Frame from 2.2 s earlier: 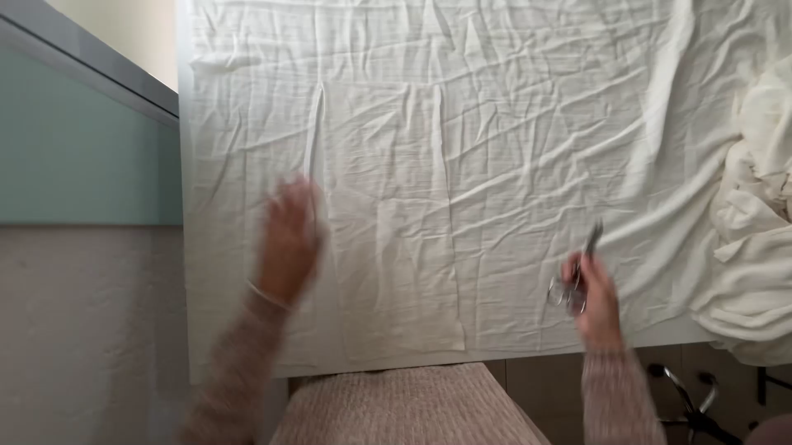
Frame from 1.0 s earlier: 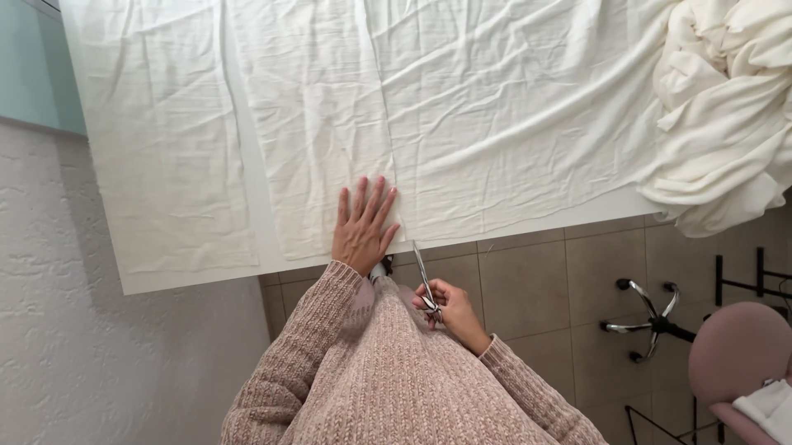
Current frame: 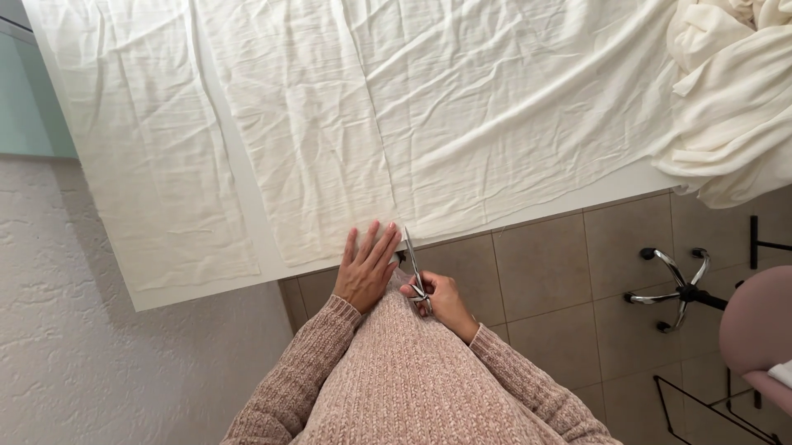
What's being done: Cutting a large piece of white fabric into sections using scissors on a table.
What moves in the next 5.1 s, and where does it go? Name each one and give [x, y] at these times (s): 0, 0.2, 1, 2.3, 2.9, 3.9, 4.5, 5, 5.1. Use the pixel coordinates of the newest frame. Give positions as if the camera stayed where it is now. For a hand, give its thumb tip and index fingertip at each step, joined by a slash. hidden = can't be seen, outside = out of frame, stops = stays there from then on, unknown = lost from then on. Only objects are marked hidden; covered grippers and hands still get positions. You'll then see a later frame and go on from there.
metal scissors: [417, 274] [428, 284] [553, 152] outside outside outside [476, 9] [585, 278] [594, 289]
left hand: [397, 258]/[401, 232] [385, 244]/[379, 213] [343, 185]/[327, 144] [282, 19]/outside [284, 18]/outside outside [239, 9]/outside [221, 259]/[179, 251] [222, 246]/[181, 231]
right hand: [401, 291]/[409, 290] [424, 311]/[434, 302] [526, 161]/[564, 143] outside outside outside outside [586, 265]/[559, 271] [567, 298]/[582, 280]

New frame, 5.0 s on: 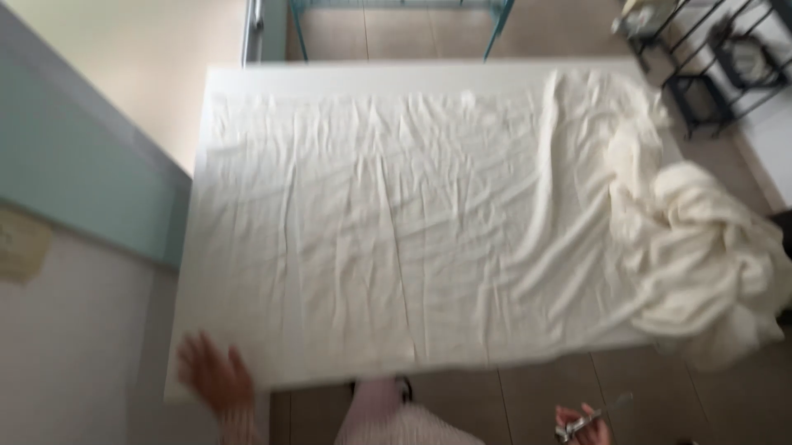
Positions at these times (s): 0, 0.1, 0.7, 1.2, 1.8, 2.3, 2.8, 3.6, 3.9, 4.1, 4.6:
metal scissors: [588, 418] [599, 429] [513, 436] [439, 412] [430, 402] [426, 399] [424, 392] [421, 374] [418, 362] [418, 355] [415, 343]
left hand: [233, 346]/[200, 333] [238, 334]/[209, 315] [251, 348]/[226, 328] [250, 346]/[222, 328] [415, 395]/[413, 360] [412, 389]/[411, 355] [412, 386]/[410, 351] [408, 384]/[410, 351] stops
right hand: [587, 402]/[560, 407] [572, 440]/[585, 418] outside/[495, 438] [429, 421]/[432, 423] [415, 418]/[423, 422] [410, 414]/[420, 426] [407, 404]/[416, 414] [407, 392]/[418, 400] [411, 394]/[415, 397] [411, 386]/[414, 389] [409, 373]/[411, 377]

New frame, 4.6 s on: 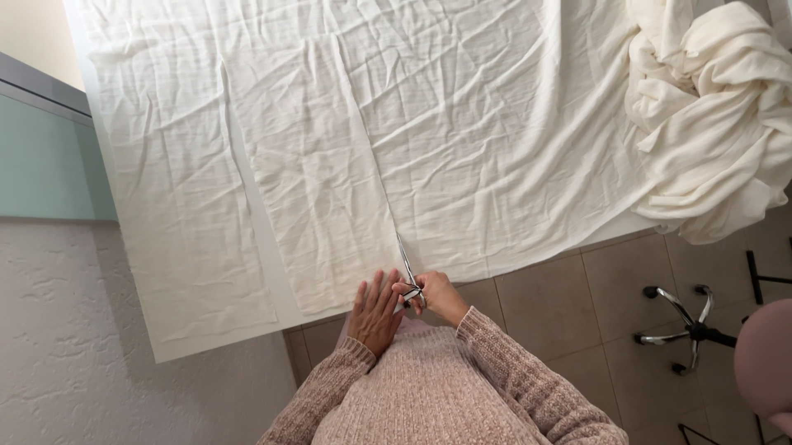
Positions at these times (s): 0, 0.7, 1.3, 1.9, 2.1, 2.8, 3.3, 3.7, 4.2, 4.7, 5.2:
metal scissors: [410, 272] [405, 257] [403, 250] [403, 245] [404, 245] [402, 232] [401, 219] [395, 209] [390, 195] [386, 184] [384, 172]
left hand: [403, 307]/[402, 278] [403, 306]/[400, 278] [403, 307]/[402, 275] [407, 310]/[400, 276] [391, 288]/[389, 262] [367, 244]/[363, 210] [366, 238]/[362, 206] stops
right hand: [407, 302]/[409, 306] [396, 282]/[405, 285] [387, 266]/[404, 274] [390, 258]/[398, 270] [391, 257]/[398, 266] [387, 246]/[395, 253] [385, 235]/[394, 242] [380, 223]/[390, 232] [375, 209]/[384, 219] [369, 197]/[382, 208] [368, 184]/[379, 196]

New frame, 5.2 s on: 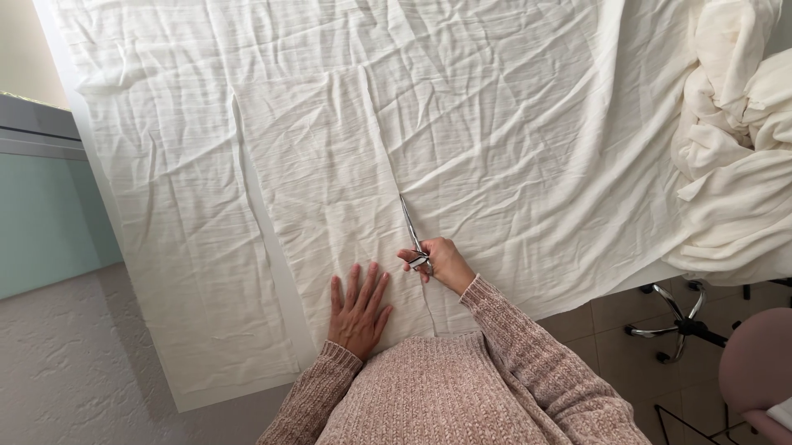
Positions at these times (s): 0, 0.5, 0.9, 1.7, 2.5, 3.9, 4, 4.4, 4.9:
metal scissors: [415, 239] [413, 232] [408, 221] [407, 213] [404, 202] [395, 159] [393, 153] [393, 141] [389, 131]
left hand: [392, 305]/[389, 273] [391, 303]/[389, 272] [391, 303]/[388, 271] [378, 85]/[383, 53] [376, 80]/[379, 48] [373, 73]/[377, 39] [373, 73]/[377, 39] [350, 69]/[362, 25] [359, 70]/[358, 24]
right hand: [398, 253]/[408, 264] [394, 245]/[404, 258] [387, 233]/[398, 247] [390, 226]/[399, 240] [385, 213]/[396, 225] [376, 167]/[387, 183] [371, 161]/[382, 177] [371, 150]/[383, 168] [371, 138]/[382, 157]

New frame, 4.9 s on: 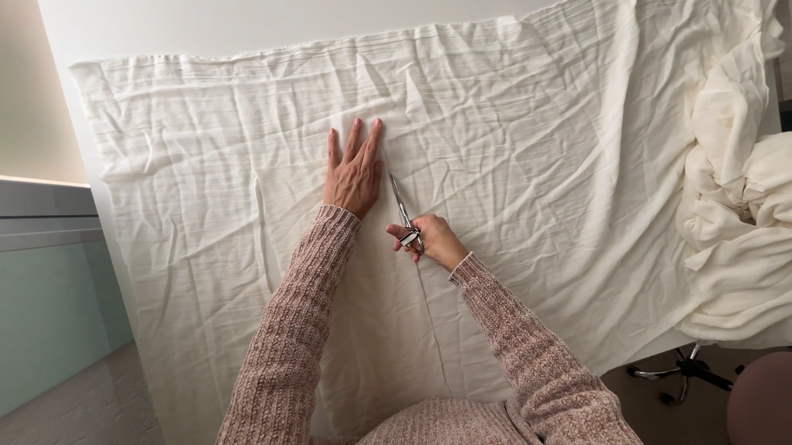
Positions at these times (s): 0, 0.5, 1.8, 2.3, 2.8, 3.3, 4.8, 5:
metal scissors: [405, 219] [400, 202] [402, 191] [458, 38] [437, 59] stops
small rectangular white fabric piece: [346, 282] [346, 282] [346, 282] [346, 282] [361, 261] [388, 337] [682, 370] [650, 351]
left hand: [377, 163]/[377, 122] [377, 161]/[380, 122] [377, 162]/[382, 125] [328, 153]/[320, 127] [335, 153]/[329, 147] [416, 374]/[416, 369] [628, 373]/[619, 308] [580, 375]/[583, 344]
right hand: [387, 230]/[397, 244] [381, 210]/[390, 228] [384, 204]/[391, 221] [464, 62]/[463, 30] [368, 148]/[360, 92] [422, 369]/[409, 333] [780, 319]/[747, 254] [738, 339]/[699, 254]

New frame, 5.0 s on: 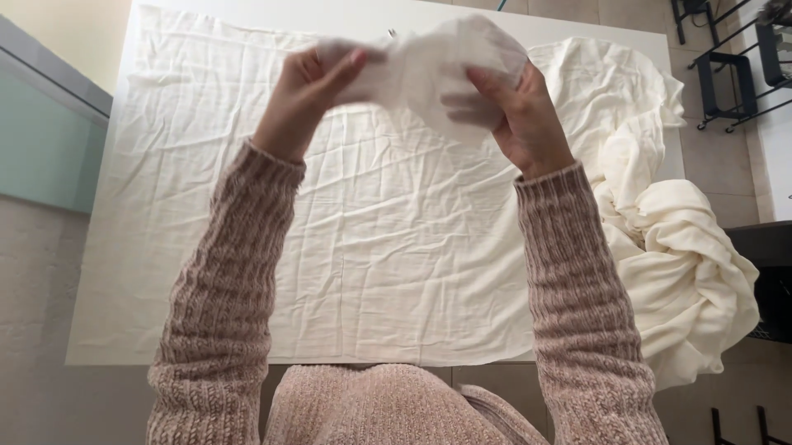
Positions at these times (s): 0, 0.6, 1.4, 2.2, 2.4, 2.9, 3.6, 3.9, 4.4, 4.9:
small rectangular white fabric piece: [421, 80] [385, 225] [377, 227] [378, 219] stops
large white fabric sheet: [433, 198] [433, 198] [433, 198] [461, 187] [469, 189] [462, 199] stops
left hand: [360, 67]/[373, 62] [365, 266]/[372, 271] [348, 316]/[345, 316] [294, 248]/[282, 222] [245, 220]/[242, 185] [354, 108]/[352, 85] [369, 179]/[371, 150] [370, 198]/[365, 166] [381, 291]/[379, 258] [413, 387]/[424, 365]
right hand: [480, 77]/[473, 43] [436, 259]/[438, 239] [426, 313]/[427, 302] [488, 240]/[495, 225] [489, 209]/[498, 190] [467, 126]/[480, 106] [479, 192]/[496, 170] [514, 211]/[532, 189] [527, 268]/[547, 252] [429, 334]/[446, 335]

